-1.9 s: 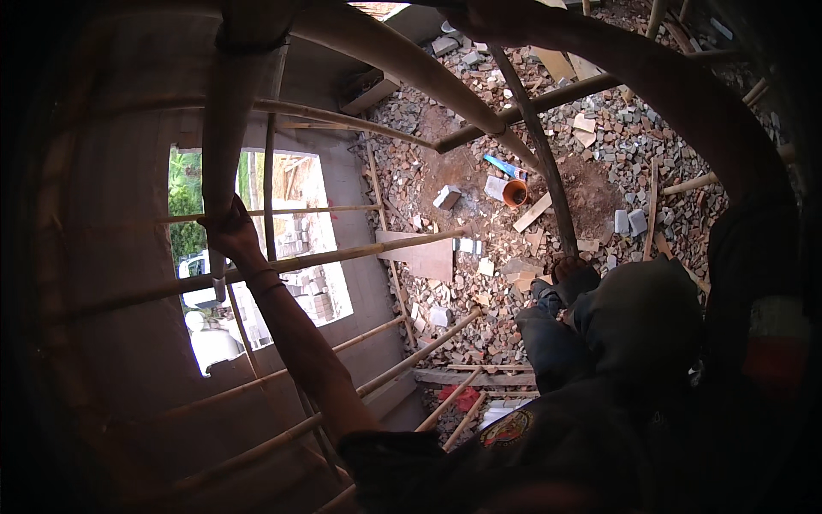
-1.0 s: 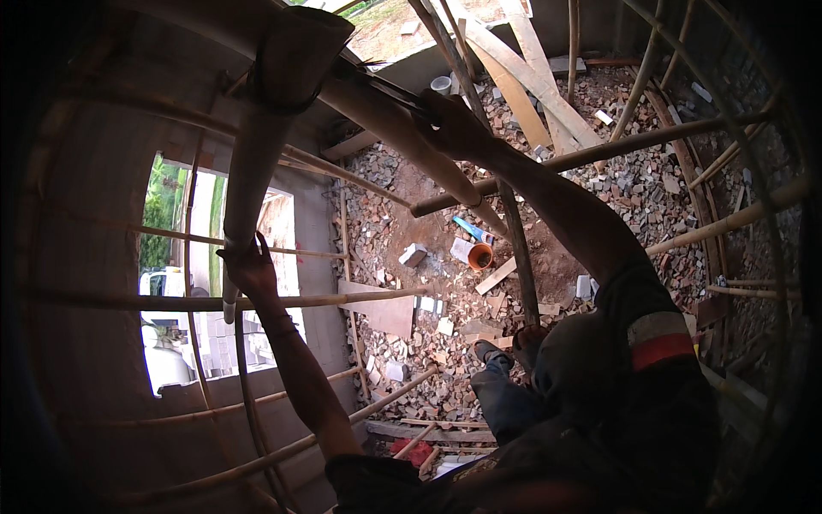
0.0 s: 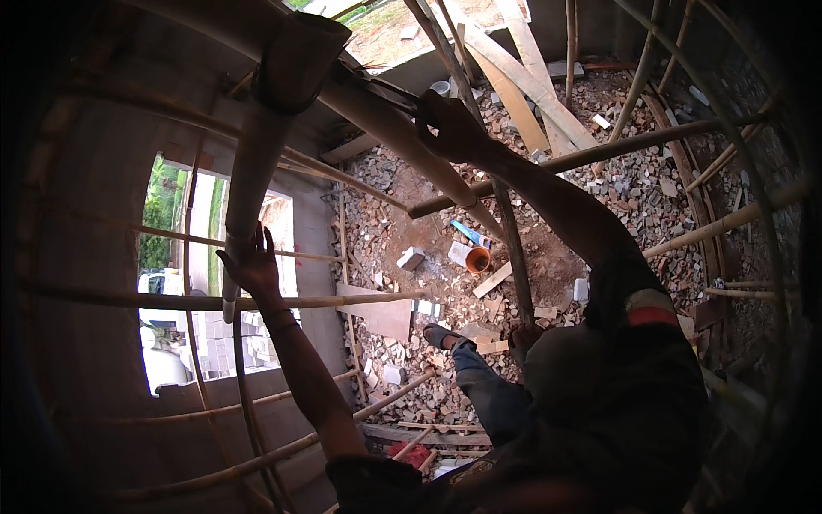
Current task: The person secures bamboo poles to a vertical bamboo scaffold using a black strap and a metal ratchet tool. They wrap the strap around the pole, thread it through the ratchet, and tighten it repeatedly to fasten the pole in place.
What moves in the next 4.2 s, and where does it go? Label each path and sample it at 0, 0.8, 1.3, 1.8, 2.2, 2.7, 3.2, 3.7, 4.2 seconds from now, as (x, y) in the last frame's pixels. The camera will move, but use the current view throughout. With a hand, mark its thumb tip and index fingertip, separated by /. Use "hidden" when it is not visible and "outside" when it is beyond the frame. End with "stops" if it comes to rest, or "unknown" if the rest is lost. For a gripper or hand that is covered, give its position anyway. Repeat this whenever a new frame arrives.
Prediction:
black metal pincers: (405, 100) (378, 128) (394, 127) (392, 127) (430, 109) (446, 107) (462, 111) (467, 119) (542, 195)
left hand: (216, 254)/(238, 224) (397, 89)/(408, 98) (377, 78)/(406, 104) (375, 99)/(410, 116) (398, 96)/(427, 99) (451, 79)/(475, 66) (443, 93)/(475, 88) (470, 123)/(460, 131) (514, 202)/(486, 170)
right hand: (415, 128)/(422, 114) (413, 165)/(431, 145) (466, 187)/(440, 157) (458, 213)/(459, 206) (478, 177)/(483, 156) (488, 137)/(490, 151) (496, 119)/(460, 133) (538, 126)/(493, 143) (529, 193)/(514, 189)

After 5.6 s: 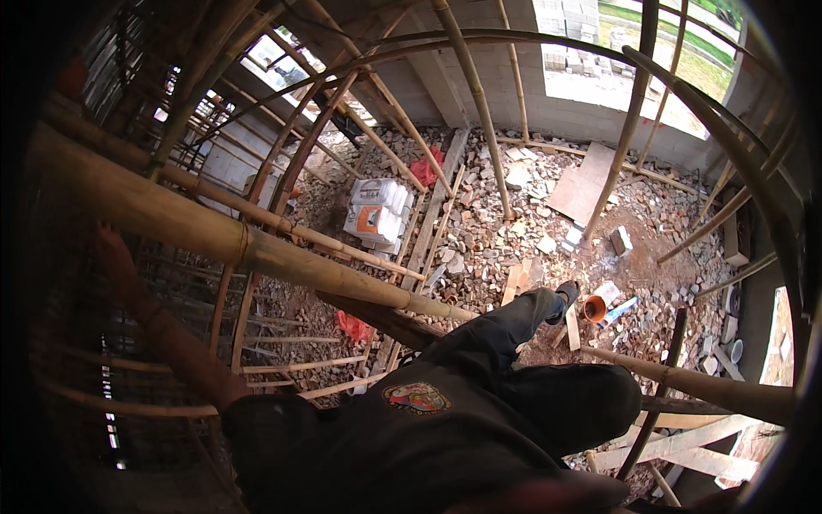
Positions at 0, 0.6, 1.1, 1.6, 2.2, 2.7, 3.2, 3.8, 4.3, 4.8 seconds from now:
black metal pincers: hidden hidden hidden hidden hidden outside outside (339, 8) outside outside
left hand: (76, 250)/(87, 221) (69, 177)/(83, 161) (93, 253)/(102, 233) (128, 282)/(128, 260) (164, 302)/(157, 273) (190, 310)/(184, 281) (194, 319)/(192, 296) (189, 306)/(189, 285) (190, 315)/(189, 288) unknown

